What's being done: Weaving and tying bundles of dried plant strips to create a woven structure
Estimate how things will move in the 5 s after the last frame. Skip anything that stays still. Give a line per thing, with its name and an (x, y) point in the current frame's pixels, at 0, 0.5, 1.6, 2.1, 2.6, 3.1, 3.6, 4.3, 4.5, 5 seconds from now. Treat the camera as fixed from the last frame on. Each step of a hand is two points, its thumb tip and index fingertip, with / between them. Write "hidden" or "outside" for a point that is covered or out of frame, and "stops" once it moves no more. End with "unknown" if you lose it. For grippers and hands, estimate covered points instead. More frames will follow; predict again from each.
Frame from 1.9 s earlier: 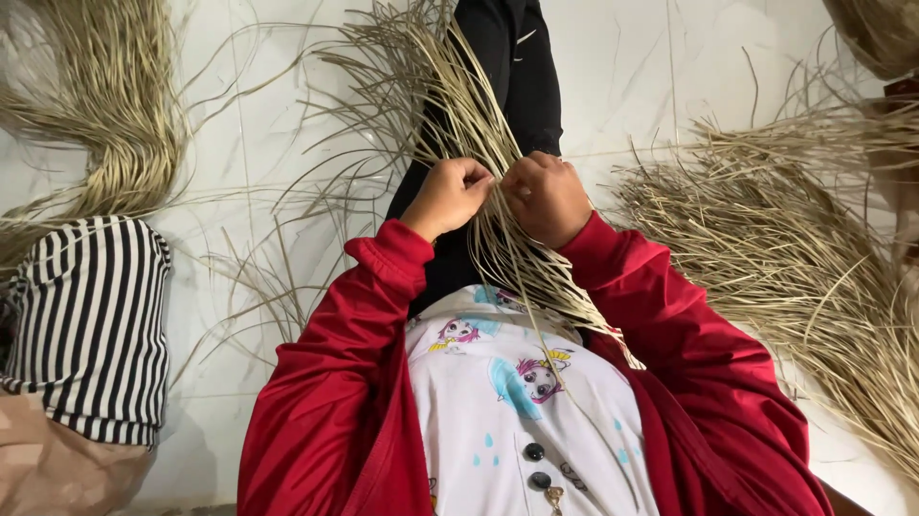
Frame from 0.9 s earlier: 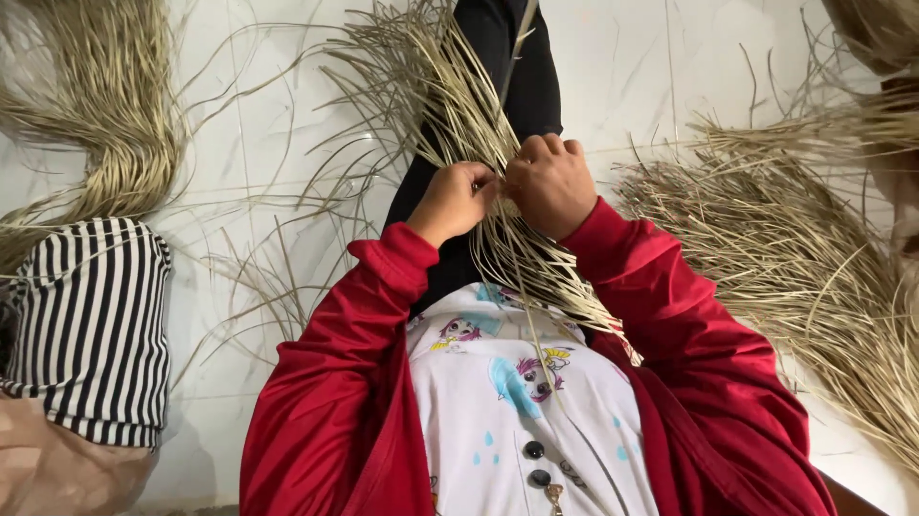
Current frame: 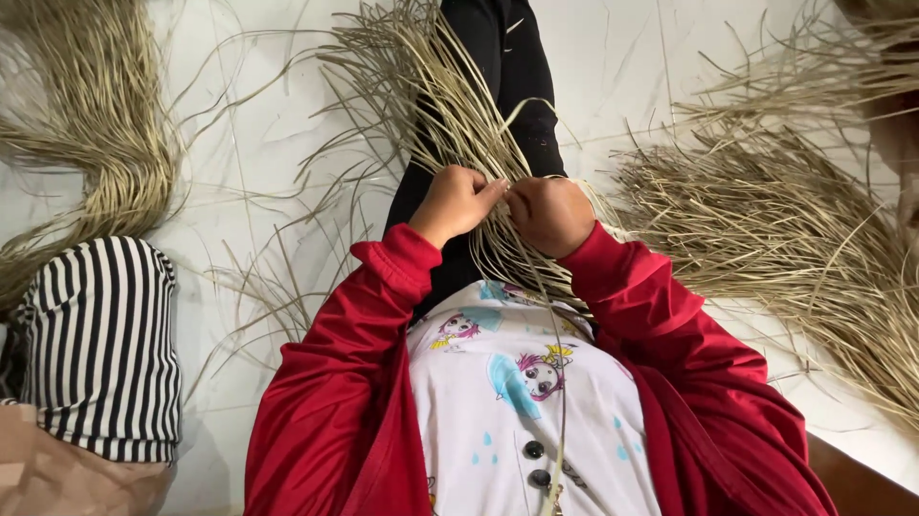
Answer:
partly woven bundle of dried plant strips: (505, 186) (506, 192) (511, 186) (506, 187) (513, 186) (512, 186) (513, 190) (514, 193) (515, 193) (521, 162)
left hand: (500, 183)/(487, 209) (497, 185)/(474, 208) (508, 178)/(482, 199) (509, 187)/(488, 186) (510, 180)/(490, 186) (518, 183)/(488, 194) (518, 187)/(492, 193) (520, 186)/(490, 212) (515, 187)/(492, 208) (518, 171)/(500, 169)
right hand: (512, 199)/(519, 206) (504, 227)/(501, 220) (505, 220)/(501, 214) (507, 185)/(518, 195) (494, 226)/(495, 225) (512, 192)/(524, 194) (509, 230)/(505, 215) (527, 206)/(533, 214) (505, 233)/(503, 228) (579, 111)/(559, 122)

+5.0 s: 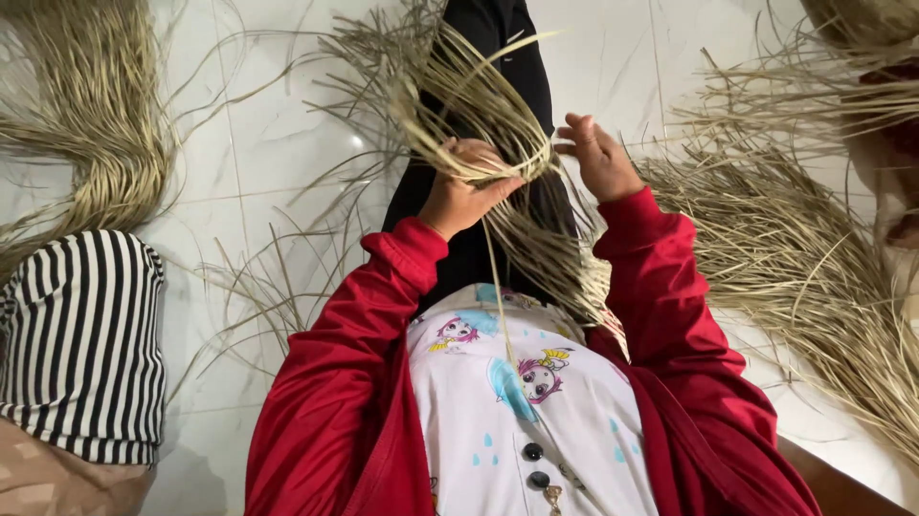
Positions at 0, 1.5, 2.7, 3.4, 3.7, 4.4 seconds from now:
partly woven bundle of dried plant strips: (523, 169) (495, 216) (418, 243) (361, 271) (370, 265) (352, 255)
left hand: (519, 178)/(501, 175) (425, 136)/(471, 152) (331, 94)/(349, 96) (210, 152)/(226, 155) (226, 144)/(243, 146) (220, 145)/(233, 142)
right hand: (580, 121)/(559, 132) (531, 246)/(526, 219) (595, 255)/(574, 183) (621, 88)/(638, 64) (446, 204)/(433, 155) (405, 118)/(424, 83)

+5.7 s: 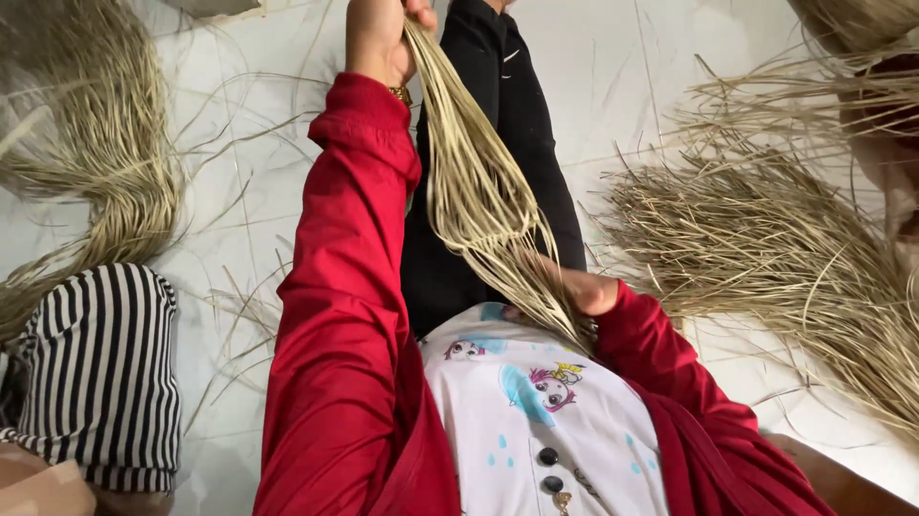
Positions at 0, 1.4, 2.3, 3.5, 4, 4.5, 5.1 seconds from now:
partly woven bundle of dried plant strips: (485, 222) (522, 213) (518, 218) (519, 219) (520, 219) (524, 213) (524, 210)
left hand: outside (508, 218)/(487, 237) (486, 228)/(490, 223) (502, 225)/(489, 234) (505, 221)/(482, 250) (521, 224)/(512, 219) (521, 218)/(514, 218)
right hand: (599, 296)/(508, 248) (553, 215)/(537, 242) (533, 223)/(521, 243) (524, 226)/(518, 244) (510, 238)/(516, 251) (518, 230)/(518, 248) (519, 228)/(518, 246)

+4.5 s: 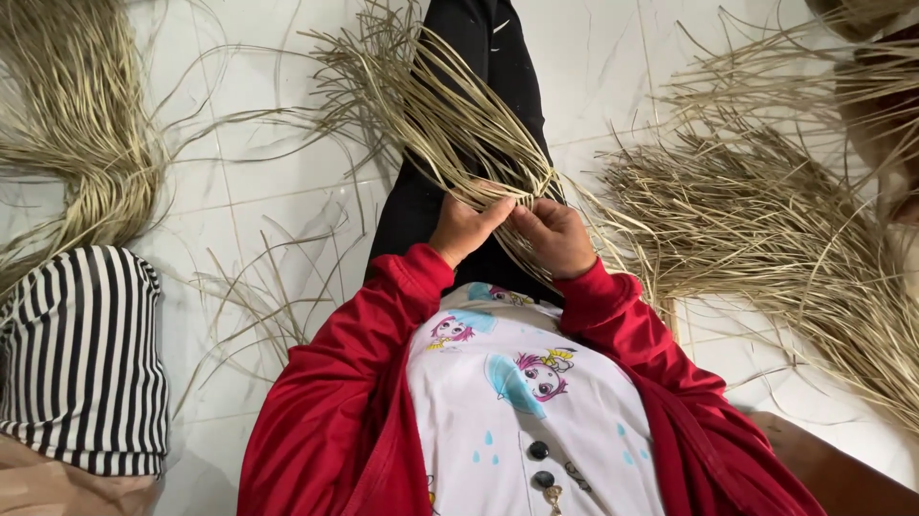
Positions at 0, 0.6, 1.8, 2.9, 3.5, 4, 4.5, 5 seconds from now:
left hand: (516, 205)/(507, 200) (517, 199)/(510, 199) (528, 191)/(495, 200) (544, 198)/(514, 188) (480, 239)/(471, 225) (491, 209)/(490, 199) (486, 224)/(477, 211) (507, 216)/(499, 203)
right hand: (514, 211)/(514, 230) (514, 209)/(514, 229) (530, 171)/(528, 169) (412, 222)/(406, 215) (542, 175)/(536, 160) (540, 202)/(540, 193) (529, 214)/(531, 203) (526, 210)/(523, 199)

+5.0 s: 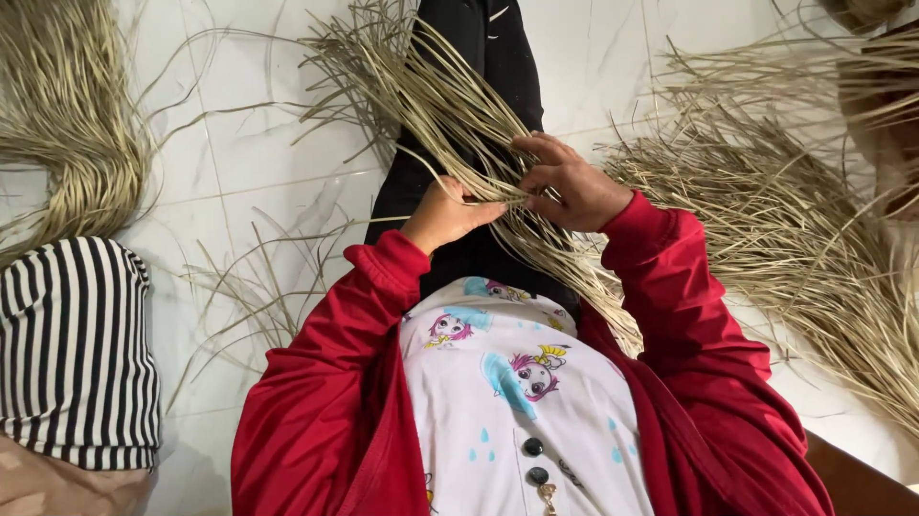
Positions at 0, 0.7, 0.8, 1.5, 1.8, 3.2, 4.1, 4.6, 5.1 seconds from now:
partly woven bundle of dried plant strips: (513, 198) (506, 194) (504, 194) (504, 193) (512, 196) (503, 188) (501, 178) (509, 178) (515, 186)
left hand: (506, 211)/(498, 197) (507, 208)/(500, 200) (504, 212)/(489, 213) (501, 204)/(480, 215) (492, 201)/(476, 211) (506, 198)/(487, 199) (502, 193)/(502, 191) (496, 189)/(497, 187) (497, 186)/(494, 186)
right hand: (525, 205)/(523, 194) (511, 201)/(510, 196) (512, 198)/(512, 195) (506, 205)/(508, 199) (536, 191)/(529, 176) (506, 198)/(510, 186) (508, 181)/(499, 181) (498, 215)/(496, 212) (526, 210)/(513, 208)

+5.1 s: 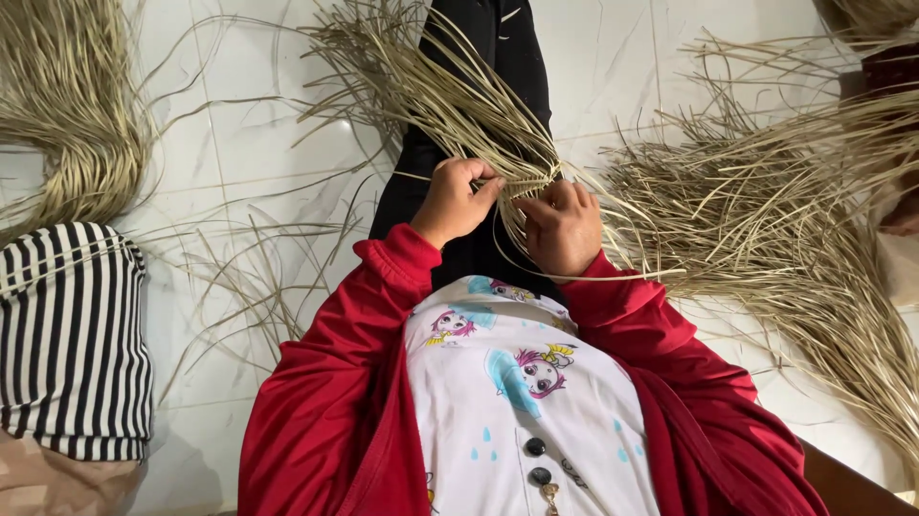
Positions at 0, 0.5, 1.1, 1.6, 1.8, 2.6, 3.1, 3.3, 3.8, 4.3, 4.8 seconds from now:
partly woven bundle of dried plant strips: (521, 183) (522, 182) (510, 171) (508, 176) (507, 176) (513, 172) (519, 174) (518, 174) (518, 176) (508, 169) (509, 168)
right hand: (532, 208)/(518, 206) (516, 214)/(515, 211) (516, 176)/(508, 178) (516, 185)/(504, 141) (516, 185)/(509, 148) (521, 206)/(515, 201) (506, 209)/(502, 208) (522, 207)/(517, 208) (516, 215)/(515, 208) (517, 173)/(508, 165) (517, 178)/(507, 169)

